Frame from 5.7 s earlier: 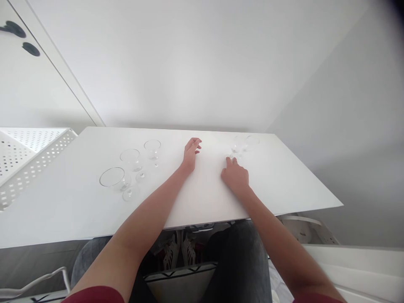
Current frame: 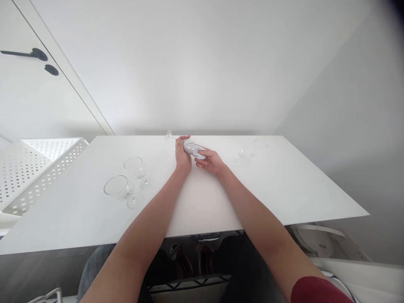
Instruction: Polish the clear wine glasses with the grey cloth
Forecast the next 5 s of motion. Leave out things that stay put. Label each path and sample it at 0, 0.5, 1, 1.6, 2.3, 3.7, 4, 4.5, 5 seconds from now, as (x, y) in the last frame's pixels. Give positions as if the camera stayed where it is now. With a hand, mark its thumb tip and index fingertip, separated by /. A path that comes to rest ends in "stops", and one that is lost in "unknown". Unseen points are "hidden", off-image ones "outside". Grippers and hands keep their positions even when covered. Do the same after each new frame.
clear wine glass: (185, 145) (186, 145) (186, 144) (186, 145) (197, 141) (203, 143) (201, 143) (194, 142) (189, 145)
grey cloth: (194, 150) (193, 151) (194, 149) (194, 150) (206, 144) (207, 136) (204, 135) (200, 137) (201, 145)
left hand: (179, 138)/(187, 139) (178, 138)/(188, 141) (179, 137)/(187, 139) (183, 139)/(184, 139) (199, 144)/(196, 139) (201, 142)/(204, 147) (199, 140)/(201, 145) (200, 142)/(194, 144) (201, 146)/(191, 142)
right hand: (198, 152)/(192, 148) (197, 157)/(186, 143) (196, 154)/(190, 146) (196, 149)/(196, 149) (210, 138)/(210, 143) (215, 137)/(212, 140) (212, 138)/(212, 139) (203, 146)/(209, 145) (203, 145)/(205, 143)

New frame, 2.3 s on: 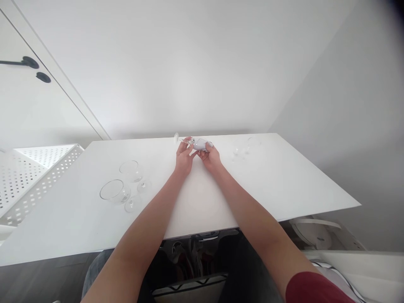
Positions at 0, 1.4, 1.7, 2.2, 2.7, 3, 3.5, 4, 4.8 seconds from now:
clear wine glass: (192, 142) (197, 144) (195, 143) (189, 143) (184, 146) (184, 145) (194, 145) (204, 146) (197, 144)
grey cloth: (201, 145) (202, 137) (199, 136) (195, 138) (197, 146) (201, 147) (197, 139) (204, 142) (200, 139)
left hand: (194, 145)/(191, 140) (196, 142)/(200, 147) (194, 141)/(197, 145) (195, 143)/(189, 145) (197, 147)/(187, 143) (190, 142)/(187, 143) (193, 141)/(195, 149) (203, 148)/(197, 154) (195, 143)/(192, 156)
right hand: (205, 138)/(206, 143) (209, 137)/(207, 140) (207, 138)/(207, 140) (198, 147)/(204, 145) (199, 146)/(200, 143) (205, 139)/(203, 139) (203, 137)/(201, 138) (206, 137)/(206, 142) (207, 135)/(197, 140)

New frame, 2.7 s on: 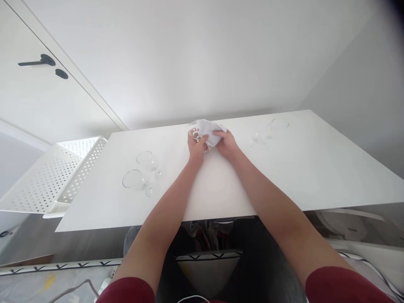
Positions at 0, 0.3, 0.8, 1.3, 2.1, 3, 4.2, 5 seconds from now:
clear wine glass: (196, 133) (196, 132) (207, 131) (218, 132) (210, 130) (212, 134) (206, 133) (202, 135)
grey cloth: (210, 132) (214, 133) (210, 124) (218, 127) (214, 125) (214, 129) (209, 128) (206, 129)
left hand: (210, 133)/(199, 130) (203, 129)/(199, 129) (206, 127)/(208, 135) (217, 134)/(210, 141) (208, 129)/(205, 143) (210, 131)/(209, 147) (200, 127)/(202, 143) (200, 129)/(197, 140)
right hand: (212, 132)/(213, 129) (219, 124)/(217, 124) (217, 122)/(214, 123) (220, 122)/(220, 127) (221, 119)/(210, 125) (211, 126)/(211, 123) (205, 129)/(205, 126) (205, 129)/(205, 126)

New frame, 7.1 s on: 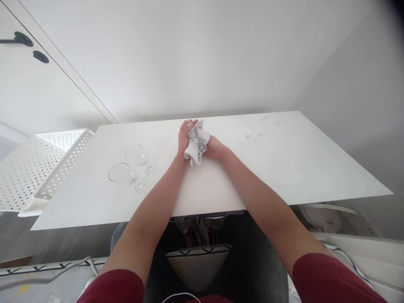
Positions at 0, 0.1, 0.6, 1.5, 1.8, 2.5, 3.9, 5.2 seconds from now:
clear wine glass: (192, 130) (188, 131) (186, 133) (177, 134) (185, 133) (193, 132) (210, 134) (185, 129)
grey cloth: (197, 144) (197, 144) (195, 145) (193, 140) (196, 142) (194, 134) (218, 125) (209, 134)
left hand: (186, 120)/(192, 123) (188, 121)/(192, 123) (189, 121)/(192, 126) (176, 122)/(178, 127) (180, 121)/(184, 126) (188, 123)/(195, 125) (212, 131)/(213, 136) (185, 122)/(182, 119)
right hand: (196, 129)/(193, 139) (191, 136)/(191, 138) (189, 140)/(191, 141) (192, 138)/(193, 137) (191, 141)/(193, 140) (196, 131)/(191, 122) (217, 119)/(214, 117) (211, 125)/(210, 128)

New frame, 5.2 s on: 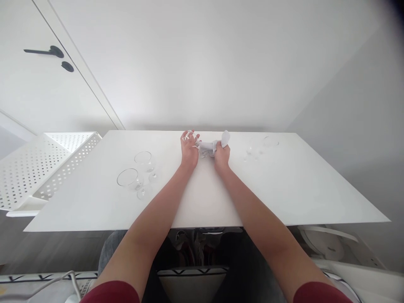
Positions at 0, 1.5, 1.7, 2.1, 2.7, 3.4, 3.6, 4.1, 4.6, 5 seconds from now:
grey cloth: (213, 146) (210, 140) (211, 140) (214, 146) (213, 144) (212, 143) (210, 149) (208, 146) (216, 141) (200, 152)
left hand: (193, 134)/(189, 131) (206, 140)/(200, 140) (207, 140)/(203, 141) (212, 143)/(207, 143) (208, 140)/(204, 140) (205, 138)/(202, 139) (208, 139)/(204, 141) (197, 135)/(194, 137) (197, 137)/(192, 136) (202, 139)/(193, 132)
right hand: (216, 139)/(215, 141) (206, 141)/(207, 136) (211, 138)/(209, 135) (213, 138)/(209, 143) (210, 139)/(209, 141) (208, 140)/(208, 139) (210, 141)/(208, 144) (209, 139)/(207, 143) (211, 146)/(210, 139) (201, 158)/(195, 153)

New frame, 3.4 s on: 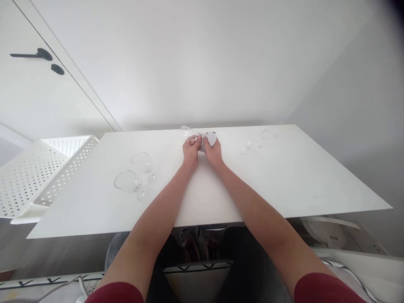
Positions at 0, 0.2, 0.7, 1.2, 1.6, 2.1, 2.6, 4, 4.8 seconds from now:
clear wine glass: (190, 136) (193, 136) (189, 140) (187, 140) (189, 140) (195, 140) (207, 152) (244, 146) (244, 146)
grey cloth: (210, 140) (208, 147) (206, 143) (213, 138) (198, 150) (200, 160) (203, 173) (261, 166) (263, 176)
left hand: (202, 136)/(199, 136) (205, 137)/(201, 138) (193, 133)/(190, 135) (194, 135)/(189, 134) (199, 137)/(190, 130) (206, 140)/(195, 133) (219, 156)/(215, 143) (219, 154)/(218, 148) (172, 185)/(176, 199)
right hand: (205, 137)/(205, 136) (207, 138)/(205, 141) (206, 136)/(204, 141) (208, 143)/(208, 136) (199, 156)/(193, 152) (202, 166)/(198, 152) (208, 177)/(205, 166) (264, 177)/(260, 163) (264, 175)/(262, 171)

